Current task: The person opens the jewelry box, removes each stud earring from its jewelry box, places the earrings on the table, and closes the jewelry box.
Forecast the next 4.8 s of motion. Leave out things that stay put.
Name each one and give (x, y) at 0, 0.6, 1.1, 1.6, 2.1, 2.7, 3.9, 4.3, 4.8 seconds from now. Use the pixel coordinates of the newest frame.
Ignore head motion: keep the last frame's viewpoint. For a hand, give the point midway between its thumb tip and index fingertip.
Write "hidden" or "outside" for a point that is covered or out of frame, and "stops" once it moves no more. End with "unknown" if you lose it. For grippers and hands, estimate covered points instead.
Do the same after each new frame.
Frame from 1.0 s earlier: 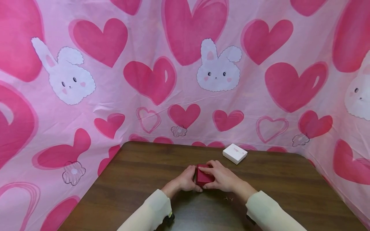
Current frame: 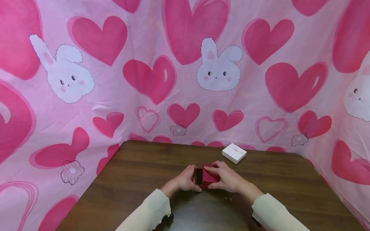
red jewelry box lid: (211, 174) (214, 174) (215, 174) (217, 174) (217, 174) (218, 174) (229, 172) (234, 172) (238, 173)
right hand: (206, 179) (210, 179) (210, 179) (213, 179) (214, 179) (214, 179) (226, 176) (232, 176) (236, 176)

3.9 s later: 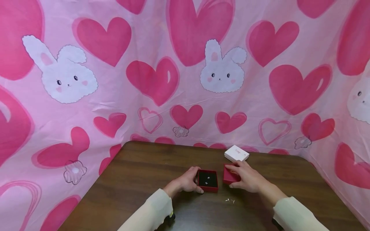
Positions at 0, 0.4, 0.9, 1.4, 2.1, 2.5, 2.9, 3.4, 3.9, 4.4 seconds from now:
red jewelry box lid: (232, 175) (237, 175) (241, 175) (244, 176) stops
right hand: (229, 178) (234, 178) (239, 178) (243, 179) stops

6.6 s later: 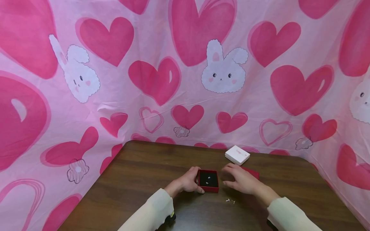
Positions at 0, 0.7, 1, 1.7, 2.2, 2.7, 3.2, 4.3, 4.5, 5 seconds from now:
right hand: (223, 179) (217, 180) (215, 181) (212, 179) (209, 180) stops

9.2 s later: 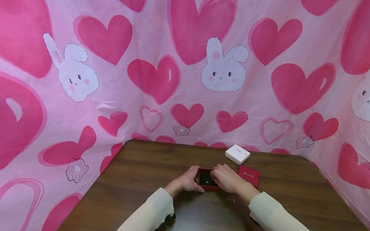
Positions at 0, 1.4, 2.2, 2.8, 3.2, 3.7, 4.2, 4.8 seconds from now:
small stud earring: hidden hidden hidden hidden (220, 181) (222, 185) (225, 190) (225, 193)
right hand: (213, 185) (215, 188) (217, 183) (219, 185) (220, 186) (222, 189) (226, 194) (226, 197)

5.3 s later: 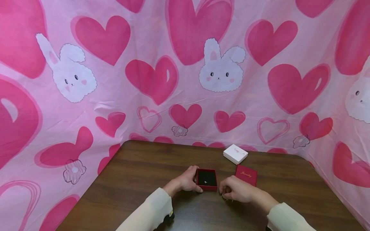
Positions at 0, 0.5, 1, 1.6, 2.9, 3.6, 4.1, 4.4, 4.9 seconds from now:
right hand: (222, 198) (220, 201) (220, 197) (218, 184) (210, 182) (208, 185) stops

